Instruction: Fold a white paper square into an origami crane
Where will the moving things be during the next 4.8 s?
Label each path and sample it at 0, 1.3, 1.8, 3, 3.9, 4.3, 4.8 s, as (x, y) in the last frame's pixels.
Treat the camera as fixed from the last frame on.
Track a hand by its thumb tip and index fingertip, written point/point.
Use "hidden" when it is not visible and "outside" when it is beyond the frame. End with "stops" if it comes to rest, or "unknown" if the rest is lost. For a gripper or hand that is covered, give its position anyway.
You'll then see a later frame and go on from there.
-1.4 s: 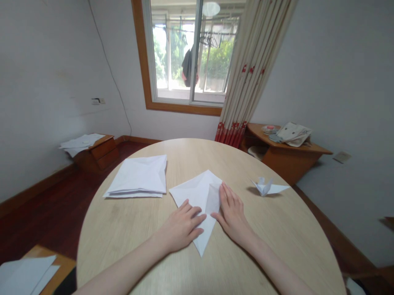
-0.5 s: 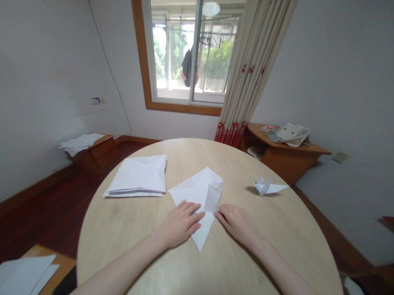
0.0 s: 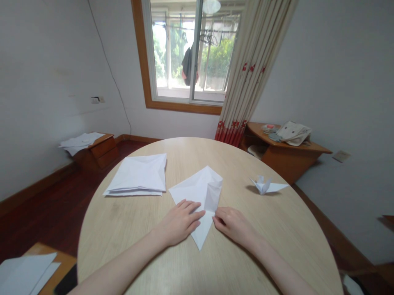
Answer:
white paper square: (199, 200) (199, 200) (199, 200) (205, 200) (206, 196) stops
left hand: (200, 222)/(206, 213) (199, 221)/(206, 213) (199, 221)/(206, 213) (206, 259)/(212, 223) (203, 223)/(208, 222) (198, 215)/(202, 202) (198, 228)/(211, 221)
right hand: (216, 217)/(218, 226) (209, 238)/(211, 247) (206, 245)/(210, 256) (220, 208)/(215, 211) (222, 212)/(226, 217) (223, 210)/(228, 218) (214, 210)/(219, 218)

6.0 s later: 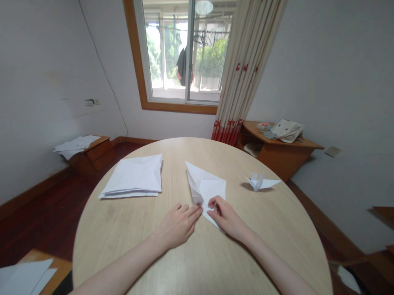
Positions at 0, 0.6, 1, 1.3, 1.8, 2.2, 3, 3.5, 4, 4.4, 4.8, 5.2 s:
white paper square: (206, 193) (206, 193) (205, 193) (205, 194) (201, 193) (199, 195) (198, 197) (198, 199) stops
left hand: (195, 221)/(203, 209) (191, 217)/(199, 210) (192, 211)/(192, 213) (188, 203)/(181, 185) (188, 208)/(184, 183) (190, 225)/(185, 216) (192, 211)/(186, 216) (187, 199)/(178, 206) (194, 211)/(201, 202) (199, 217)/(199, 213) (201, 221)/(202, 216) (202, 220)/(202, 217)
right hand: (210, 210)/(209, 209) (207, 215)/(200, 207) (206, 219)/(198, 209) (208, 216)/(203, 205) (206, 217)/(199, 206) (208, 216)/(203, 216) (212, 217)/(208, 220) (213, 213)/(218, 222) (211, 212)/(216, 219) (209, 214)/(213, 221) stops

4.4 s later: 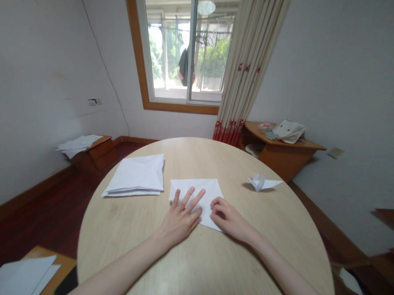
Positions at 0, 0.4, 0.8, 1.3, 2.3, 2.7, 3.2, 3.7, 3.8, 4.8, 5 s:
left hand: (201, 216)/(200, 212) (203, 221)/(203, 215) (203, 220)/(203, 216) (201, 215)/(203, 209) (194, 206)/(192, 182) stops
right hand: (211, 214)/(214, 221) (210, 214)/(213, 220) (211, 213)/(213, 220) (209, 212)/(213, 218) (201, 215)/(205, 218) (201, 215)/(204, 218) (207, 226)/(210, 221) (216, 237)/(216, 226) (220, 239)/(218, 227) (211, 211)/(204, 208) (209, 213)/(200, 206)

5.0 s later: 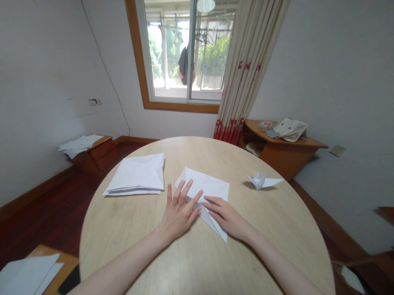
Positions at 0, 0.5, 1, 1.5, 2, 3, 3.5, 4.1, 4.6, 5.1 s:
white paper square: (204, 196) (202, 196) (201, 198) (201, 198) (203, 200) (202, 207) (202, 215) (201, 218) (200, 215) (199, 212)
left hand: (200, 207)/(202, 192) (195, 204)/(191, 209) (190, 213)/(187, 199) (187, 213)/(187, 187) (182, 198)/(175, 176) (169, 181)/(183, 188) (169, 180)/(191, 201) (195, 210)/(198, 207) (193, 216)/(198, 208) (197, 216)/(199, 200)
right hand: (209, 211)/(200, 205) (209, 213)/(201, 204) (214, 212)/(209, 196) (216, 206)/(215, 186) (223, 195)/(232, 176) (239, 185)/(229, 178) (244, 184)/(223, 188) (210, 212)/(204, 208) (205, 216)/(198, 203) (201, 215)/(198, 199)

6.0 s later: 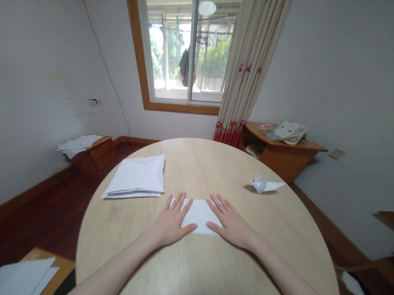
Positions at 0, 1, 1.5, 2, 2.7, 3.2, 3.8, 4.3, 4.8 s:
left hand: (197, 225)/(192, 200) (185, 239)/(191, 201) (187, 237)/(191, 202) (179, 221)/(193, 201) (177, 196)/(184, 183) (178, 202)/(184, 194) (178, 198)/(182, 194) (176, 204)/(188, 203) (179, 216)/(187, 208)
right hand: (206, 223)/(206, 201) (213, 239)/(208, 201) (214, 227)/(209, 201) (218, 214)/(213, 197) (227, 197)/(228, 178) (215, 213)/(217, 192) (219, 208)/(217, 190) (225, 208)/(217, 207) (235, 223)/(220, 214)

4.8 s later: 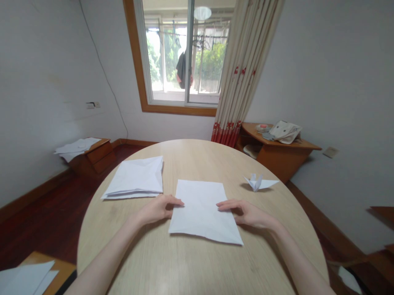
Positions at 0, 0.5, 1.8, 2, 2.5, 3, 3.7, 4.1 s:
white paper square: (202, 210) (203, 202) (199, 196) (200, 195) (198, 196) (197, 198) stops
left hand: (178, 214)/(186, 207) (180, 210)/(184, 203) (182, 197)/(187, 184) (188, 202)/(193, 185) (194, 205)/(195, 190) (197, 207)/(194, 194) (193, 211)/(193, 194) (189, 213)/(188, 192)
right hand: (232, 220)/(218, 212) (229, 217)/(218, 207) (212, 200)/(211, 182) (210, 200)/(207, 183) (203, 204)/(206, 183) (202, 206)/(201, 191) (205, 208)/(202, 195) (209, 209)/(207, 194)

